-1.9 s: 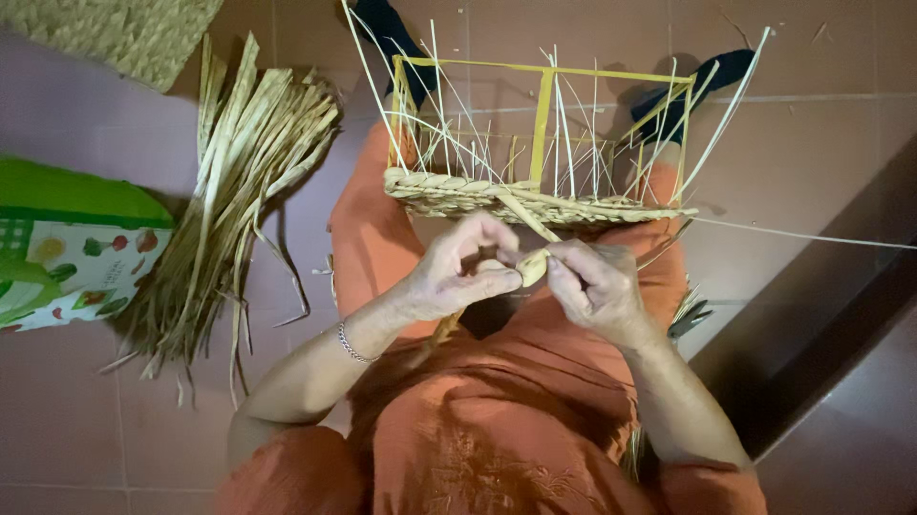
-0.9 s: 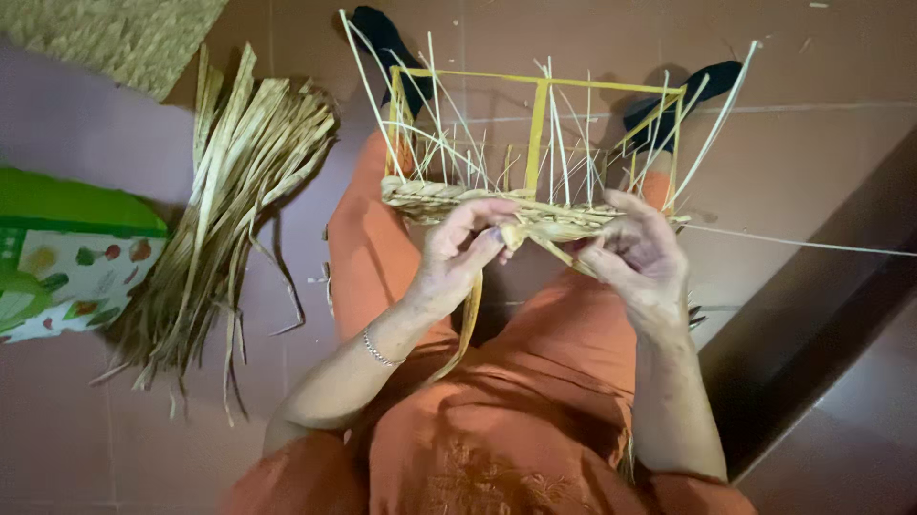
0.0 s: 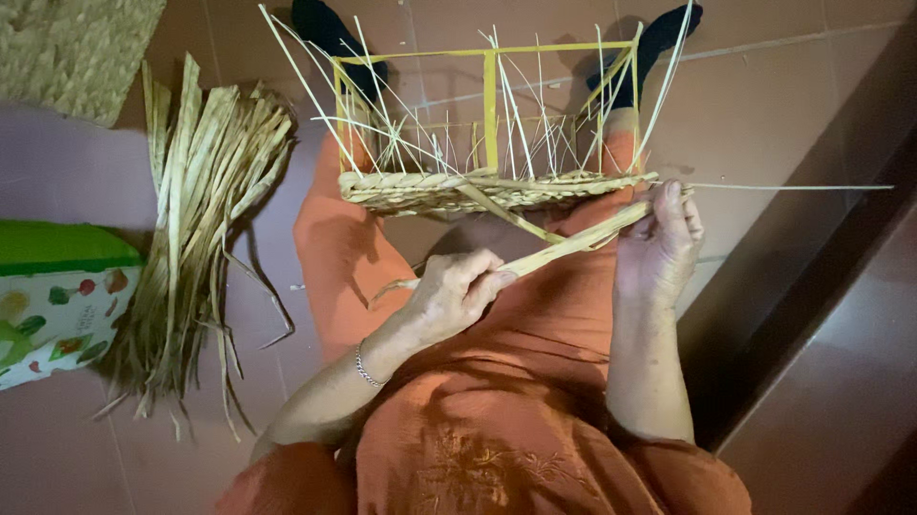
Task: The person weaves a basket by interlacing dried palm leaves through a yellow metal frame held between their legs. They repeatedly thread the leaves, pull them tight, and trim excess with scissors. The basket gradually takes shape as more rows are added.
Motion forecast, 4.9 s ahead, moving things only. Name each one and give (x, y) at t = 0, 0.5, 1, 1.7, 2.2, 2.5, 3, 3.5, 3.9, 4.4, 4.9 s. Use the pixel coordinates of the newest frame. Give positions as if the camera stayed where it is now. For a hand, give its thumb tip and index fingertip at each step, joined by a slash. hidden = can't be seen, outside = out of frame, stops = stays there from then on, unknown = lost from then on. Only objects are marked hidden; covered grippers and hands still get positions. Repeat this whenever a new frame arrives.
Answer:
wide pale dried palm leaf strip: (537, 260) (572, 269) (579, 244) (588, 207) (587, 200) (587, 199) (580, 207) (608, 214) stops
narrow greenish dried palm leaf strip: (537, 232) (537, 232) (537, 232) (537, 232) (537, 232) (555, 219) (539, 202) (531, 56) (530, 67) (483, 87) (505, 141)
left hand: (511, 275)/(503, 274) (537, 281)/(538, 283) (469, 232)/(464, 214) (462, 205)/(459, 203) (469, 178)/(460, 172) (474, 162)/(465, 133) (463, 196)/(493, 171) (467, 171)/(463, 137) (484, 158)/(484, 154) (469, 189)/(479, 160) (479, 189)/(486, 181)
right hand: (676, 190)/(670, 197) (696, 219)/(684, 206) (750, 216)/(760, 200) (489, 187)/(495, 181) (495, 185)/(496, 175) (508, 221)/(517, 205) (574, 234)/(574, 214) (505, 171)/(498, 154) (505, 151)/(493, 132) (509, 137)/(512, 139) (523, 208)/(531, 207)

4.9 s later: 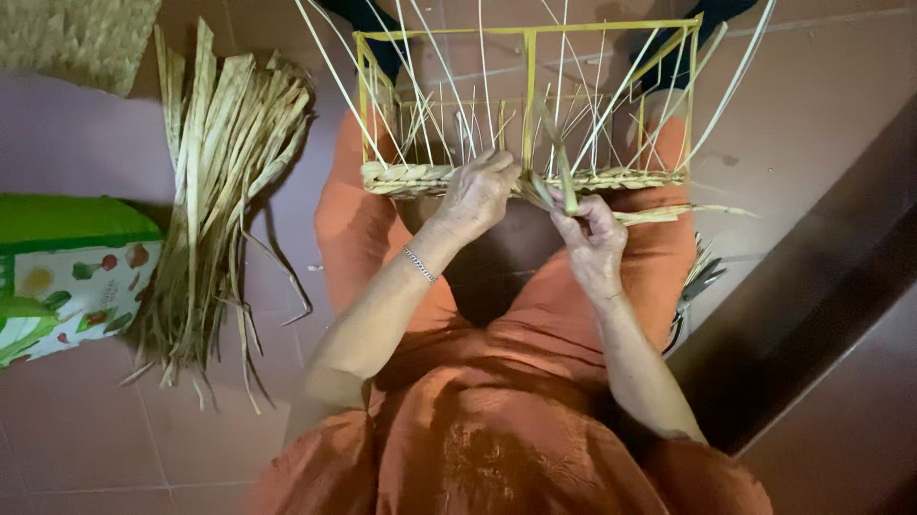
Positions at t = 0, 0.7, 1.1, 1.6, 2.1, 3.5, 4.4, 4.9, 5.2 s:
wide pale dried palm leaf strip: (648, 216) (648, 216) (577, 242) (606, 186) (586, 79) (629, 274) (612, 198) (626, 199) (627, 197)
narrow greenish dried palm leaf strip: (562, 172) (629, 218) (682, 220) stops
left hand: (508, 181)/(516, 174) (506, 195)/(528, 176) (507, 197)/(537, 170) (534, 182)/(542, 172) (530, 174)/(539, 159) (563, 150)/(553, 148) (553, 157)/(564, 137) (560, 154)/(565, 142) (556, 152)/(558, 147)
right hand: (555, 206)/(564, 206) (654, 209)/(626, 204) (586, 253)/(597, 247) (627, 205)/(630, 186) (557, 156)/(565, 115) (575, 192)/(574, 179) (687, 181)/(696, 174) (687, 169)/(692, 156) (707, 158)/(698, 156)

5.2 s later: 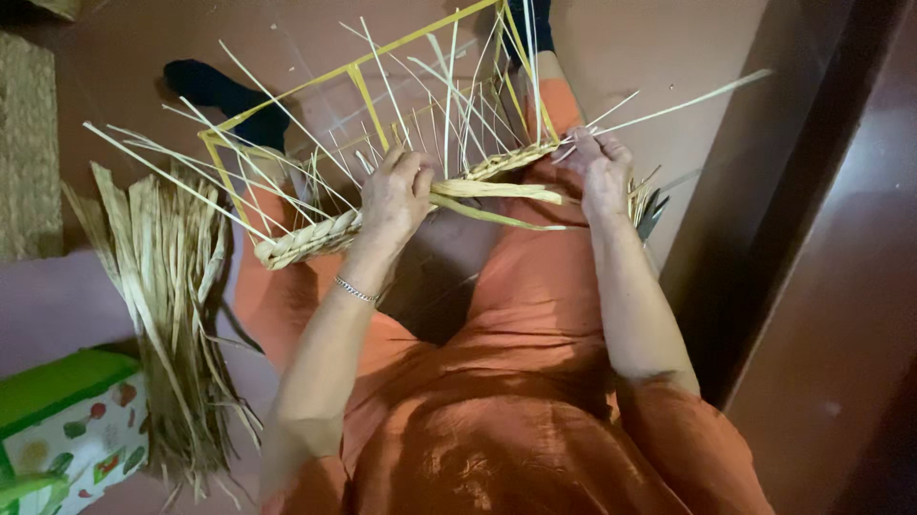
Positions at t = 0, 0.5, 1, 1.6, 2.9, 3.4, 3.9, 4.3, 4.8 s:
wide pale dried palm leaf strip: (499, 190) (504, 186) (485, 189) (486, 196) (525, 225) stops
narrow greenish dried palm leaf strip: (499, 217) (499, 217) (499, 217) (499, 217) (378, 138) (462, 148) (463, 123) (473, 184) (514, 184)
left hand: (432, 166)/(432, 161) (434, 168)/(434, 162) (435, 162)/(432, 153) (453, 148)/(446, 145) (432, 185)/(432, 166) (447, 189)/(448, 170) (448, 170)/(437, 173) (450, 153)/(439, 129) (451, 159)/(437, 126)
right hand: (576, 116)/(568, 117) (528, 117)/(520, 100) (541, 81)/(536, 87) (513, 115)/(512, 112) (454, 188)/(442, 157) (462, 186)/(447, 174) (465, 162)/(456, 165) (466, 182)/(451, 170) (525, 184)/(528, 164)

